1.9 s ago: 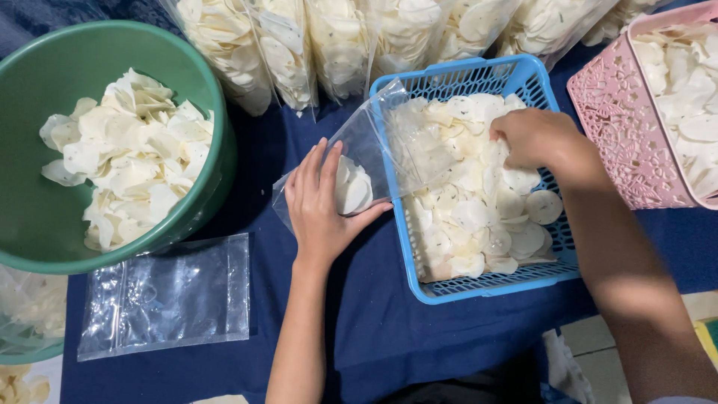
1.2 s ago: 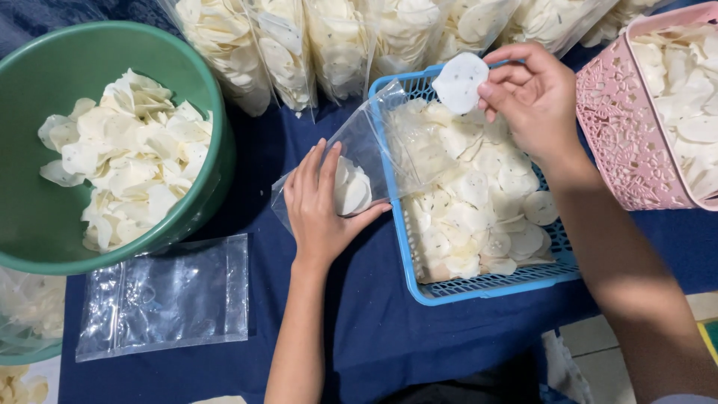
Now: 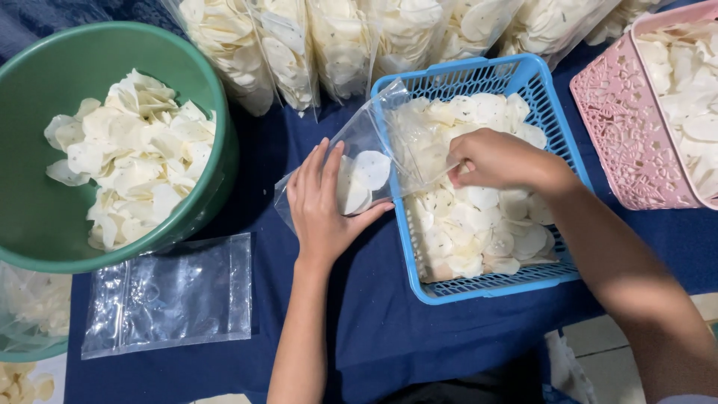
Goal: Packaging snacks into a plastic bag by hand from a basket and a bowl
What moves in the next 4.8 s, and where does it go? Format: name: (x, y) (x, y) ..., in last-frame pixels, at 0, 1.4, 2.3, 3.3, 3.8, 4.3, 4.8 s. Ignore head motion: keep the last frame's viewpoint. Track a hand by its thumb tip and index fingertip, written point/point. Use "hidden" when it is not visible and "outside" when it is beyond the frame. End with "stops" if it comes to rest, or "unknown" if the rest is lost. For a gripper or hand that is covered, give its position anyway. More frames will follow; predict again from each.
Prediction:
right hand: (461, 179)/(456, 172) (459, 141)/(460, 141) (474, 204)/(495, 183) (457, 109)/(447, 117) (461, 105)/(462, 91) (474, 108)/(470, 108) (480, 119)/(486, 122)

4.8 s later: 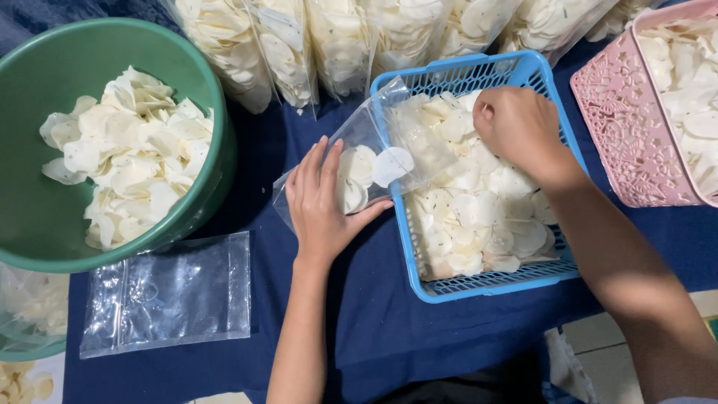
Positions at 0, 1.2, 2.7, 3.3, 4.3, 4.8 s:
clear zip bag partly filled with chips: (365, 154) (365, 153) (366, 143) (371, 151) (338, 124) (359, 154)
left hand: (394, 199)/(339, 139) (394, 202)/(338, 144) (395, 199)/(312, 150) (402, 204)/(321, 151) (360, 221)/(276, 166) (398, 198)/(322, 152)
right hand: (479, 116)/(484, 119) (458, 112)/(453, 108) (451, 110)/(449, 105) (429, 81)/(425, 44) (339, 105)/(333, 110) (502, 78)/(491, 67)

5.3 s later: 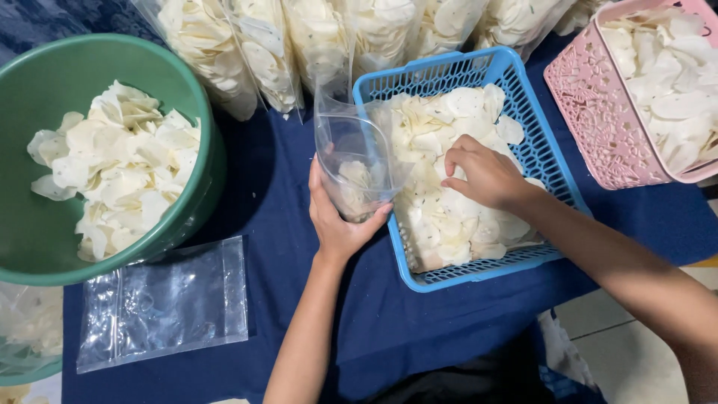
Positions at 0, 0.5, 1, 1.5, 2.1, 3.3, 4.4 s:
right hand: (451, 183)/(451, 167) (459, 133)/(459, 123) (407, 100)/(394, 93) (455, 172)/(454, 174) (386, 127)/(368, 121) (400, 89)/(399, 71) (466, 146)/(477, 144)

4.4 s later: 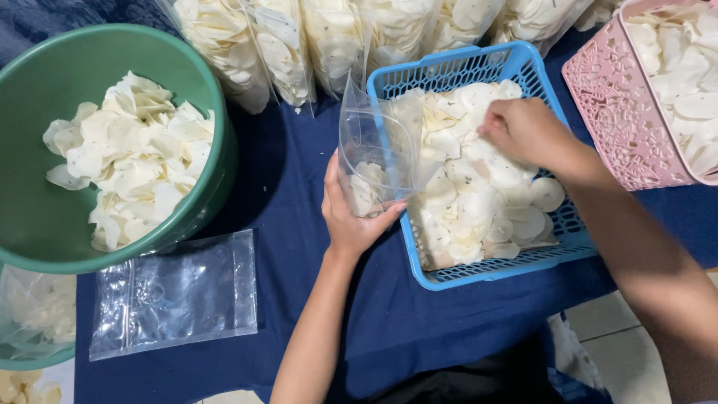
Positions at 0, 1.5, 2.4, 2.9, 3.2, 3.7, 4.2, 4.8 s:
round cream chip: hidden hidden hidden hidden (451, 90) (370, 171) (365, 176) hidden
right hand: (481, 143)/(492, 141) (467, 113)/(455, 106) (443, 111)/(432, 105) (443, 183)/(438, 162) (461, 99)/(466, 63) (434, 76)/(419, 78) (421, 133)/(412, 120) (436, 92)/(417, 88)

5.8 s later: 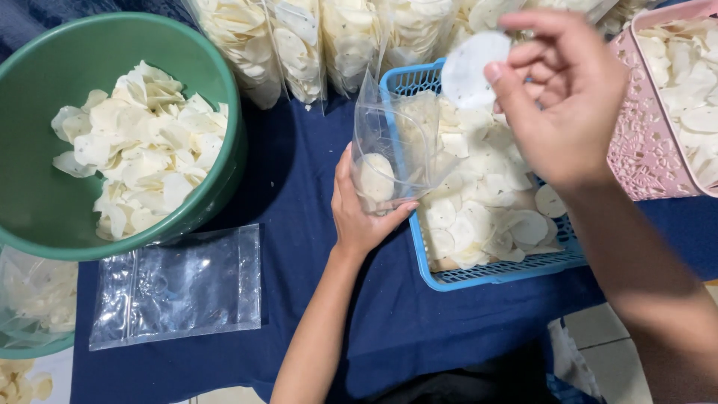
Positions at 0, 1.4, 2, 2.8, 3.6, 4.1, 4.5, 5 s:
right hand: (486, 78)/(495, 36) (409, 121)/(398, 130) (457, 208)/(450, 192) (463, 101)/(454, 92) (498, 43)/(505, 24) (482, 89)/(476, 83) (499, 171)/(503, 160) (443, 78)/(444, 58)

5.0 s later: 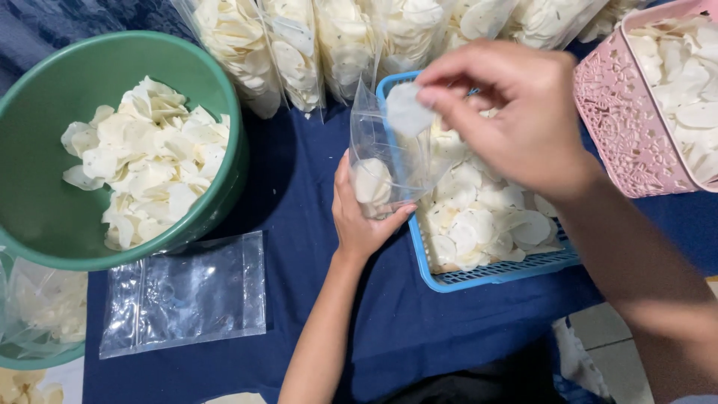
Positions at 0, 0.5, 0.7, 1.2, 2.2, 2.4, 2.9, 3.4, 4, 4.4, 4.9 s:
clear zip bag partly filled with chips: (389, 155) (386, 150) (385, 152) (387, 151) (386, 151) (384, 148) (386, 150) (364, 157) (369, 144) (379, 143) (397, 135)
round cream speckled chip: hidden hidden hidden hidden hidden hidden hidden hidden (469, 110) (467, 112) (410, 167)
left hand: (415, 203)/(350, 154) (415, 200)/(345, 151) (414, 202)/(345, 152) (415, 201)/(345, 153) (414, 202)/(345, 153) (414, 201)/(345, 150) (415, 200)/(347, 152) (401, 194)/(325, 158) (398, 186)/(324, 146) (404, 188)/(338, 144) (408, 188)/(343, 148)
right hand: (436, 86)/(435, 67) (526, 182)/(526, 161) (533, 193)/(546, 184) (537, 195)/(542, 193) (511, 234)/(528, 201) (491, 248)/(502, 204) (460, 136)/(463, 112) (456, 156)/(460, 130) (491, 187)/(487, 165) (473, 116)/(479, 106) (462, 78)/(466, 69)

